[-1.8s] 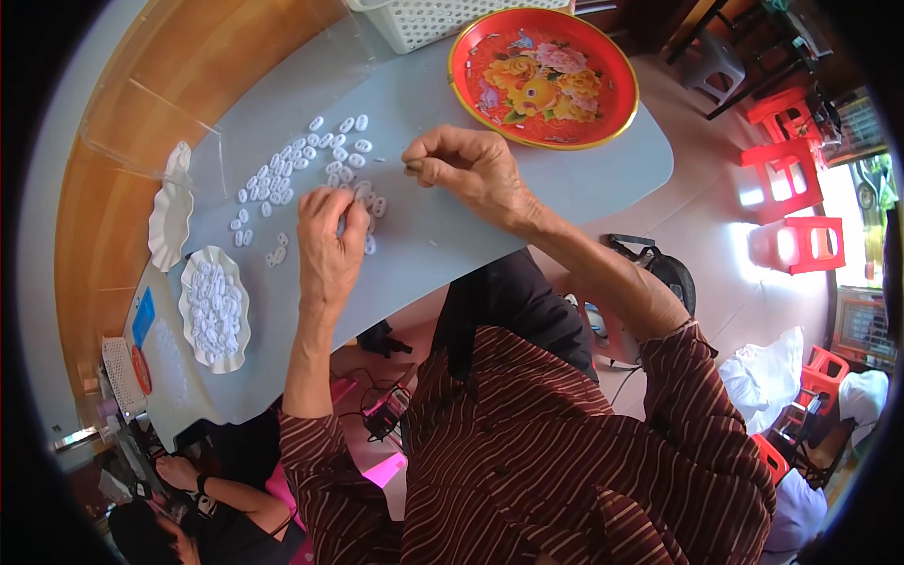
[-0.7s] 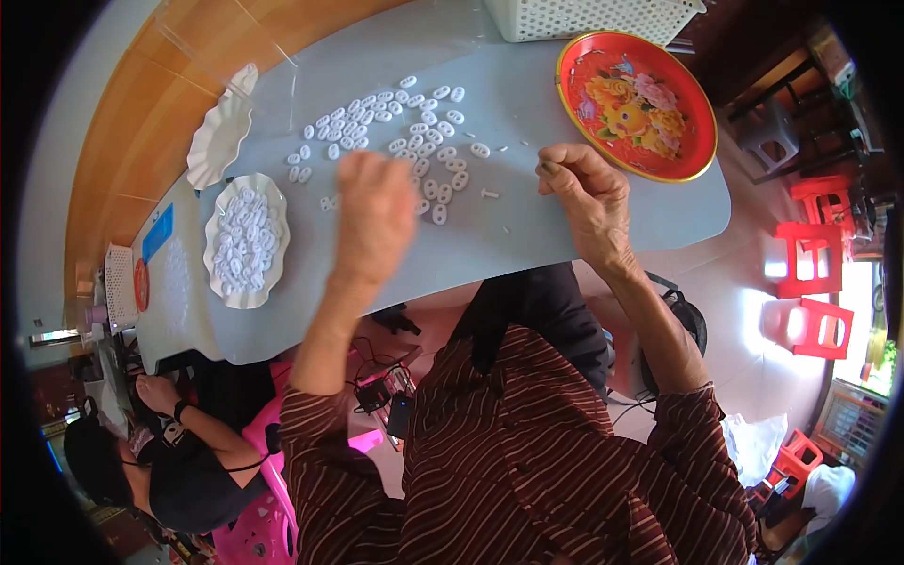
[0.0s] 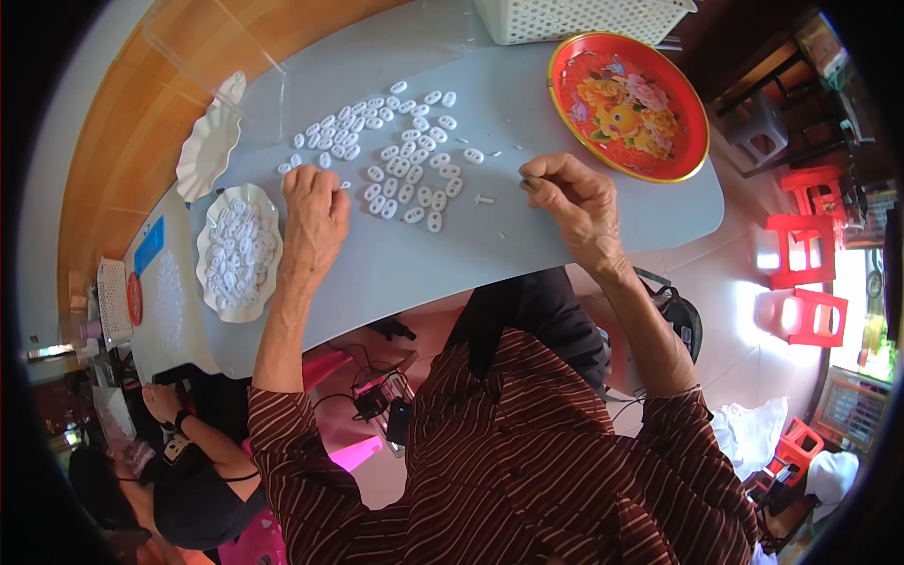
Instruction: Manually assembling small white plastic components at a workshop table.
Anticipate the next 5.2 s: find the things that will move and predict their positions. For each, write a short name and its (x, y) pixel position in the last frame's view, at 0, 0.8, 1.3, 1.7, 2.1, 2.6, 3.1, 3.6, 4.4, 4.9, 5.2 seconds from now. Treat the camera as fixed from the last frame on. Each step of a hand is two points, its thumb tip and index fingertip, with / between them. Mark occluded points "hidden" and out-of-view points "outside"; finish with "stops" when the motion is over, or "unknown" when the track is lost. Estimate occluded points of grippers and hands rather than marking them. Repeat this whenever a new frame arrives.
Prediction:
white oval plastic piece: (345, 185) (514, 191) (537, 175) (536, 176) (529, 193) (528, 192) (525, 198) (531, 212) (526, 211) stops
left hand: (339, 194)/(336, 186) (475, 198)/(478, 186) (502, 173)/(509, 175) (503, 178)/(510, 181) (501, 195)/(499, 201) (504, 197)/(497, 193) (500, 202)/(494, 200) (498, 211)/(494, 212) (500, 210)/(493, 217) (506, 206)/(502, 203) (497, 209)/(492, 208)
right hand: (536, 185)/(526, 173) (514, 192)/(503, 187) (531, 181)/(523, 182) (529, 178)/(522, 176) (525, 182)/(520, 166) (523, 186)/(518, 172) (516, 195)/(512, 189) (512, 198)/(510, 204) (517, 189)/(508, 199) (514, 186)/(514, 203) (524, 181)/(516, 194)

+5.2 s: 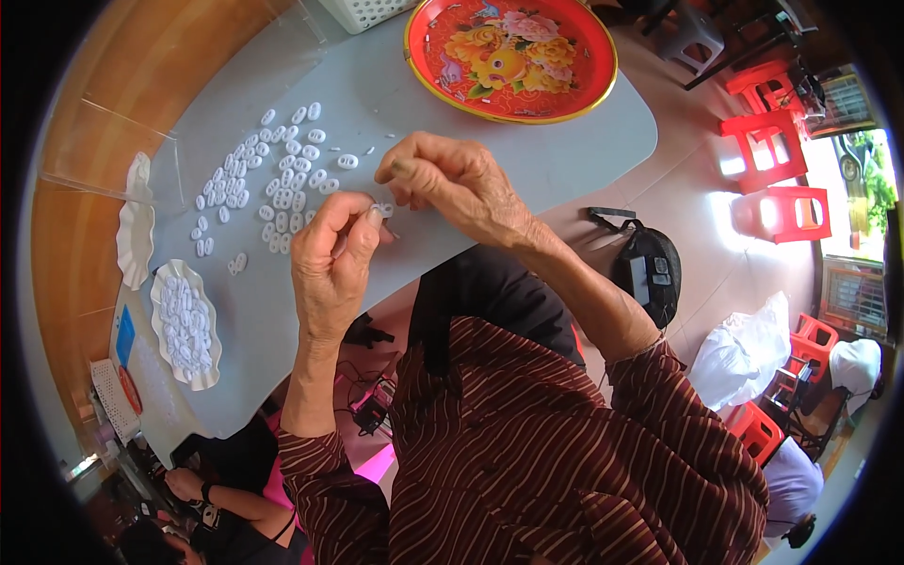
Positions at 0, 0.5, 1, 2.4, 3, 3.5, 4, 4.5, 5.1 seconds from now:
white oval plastic piece: (347, 161) (347, 161) (347, 161) (490, 152) (417, 166) (397, 174) (387, 166) (404, 165) (408, 166)
white oval plastic piece: (383, 210) hidden hidden hidden hidden (391, 161) (405, 166) (402, 162) (399, 156)
left hand: (377, 213)/(374, 212) (389, 195)/(391, 187) (274, 173)/(275, 164) (483, 170)/(472, 156) (410, 188)/(409, 170) (385, 169)/(388, 158) (375, 161)/(377, 152) (388, 157)/(387, 150) (389, 157)/(393, 169)
right hand: (394, 175)/(394, 189) (391, 180)/(393, 186) (396, 173)/(398, 179) (463, 283)/(464, 268) (439, 170)/(432, 161) (418, 174)/(410, 168) (421, 177)/(413, 159) (421, 174)/(411, 155) (418, 178)/(412, 145)

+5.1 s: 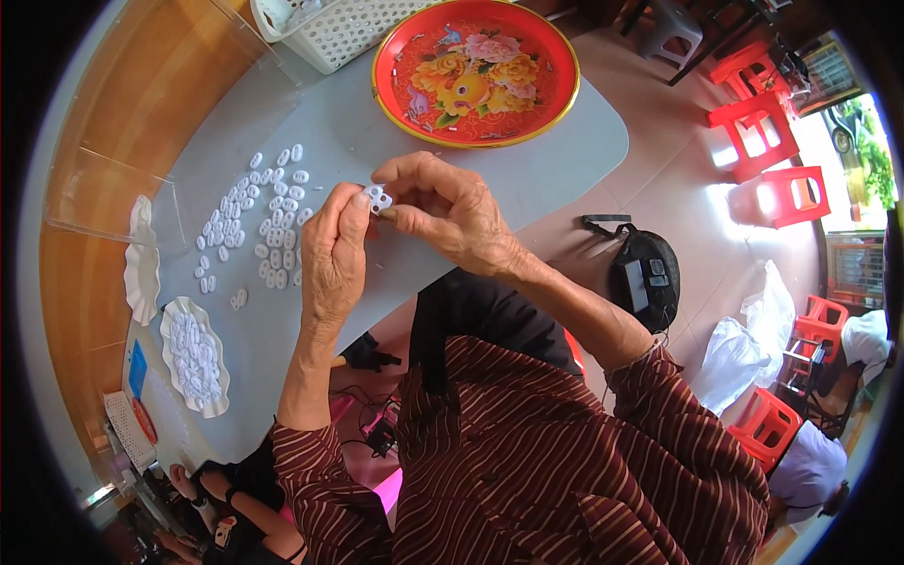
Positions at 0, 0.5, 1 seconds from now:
white oval plastic piece: (380, 202) (383, 223) (380, 224)
white oval plastic piece: (373, 192) (380, 215) (376, 214)
left hand: (362, 194)/(370, 203) (365, 210)/(362, 229) (363, 215)/(366, 231)
right hand: (391, 212)/(384, 181) (381, 244)/(381, 207) (383, 243)/(379, 211)

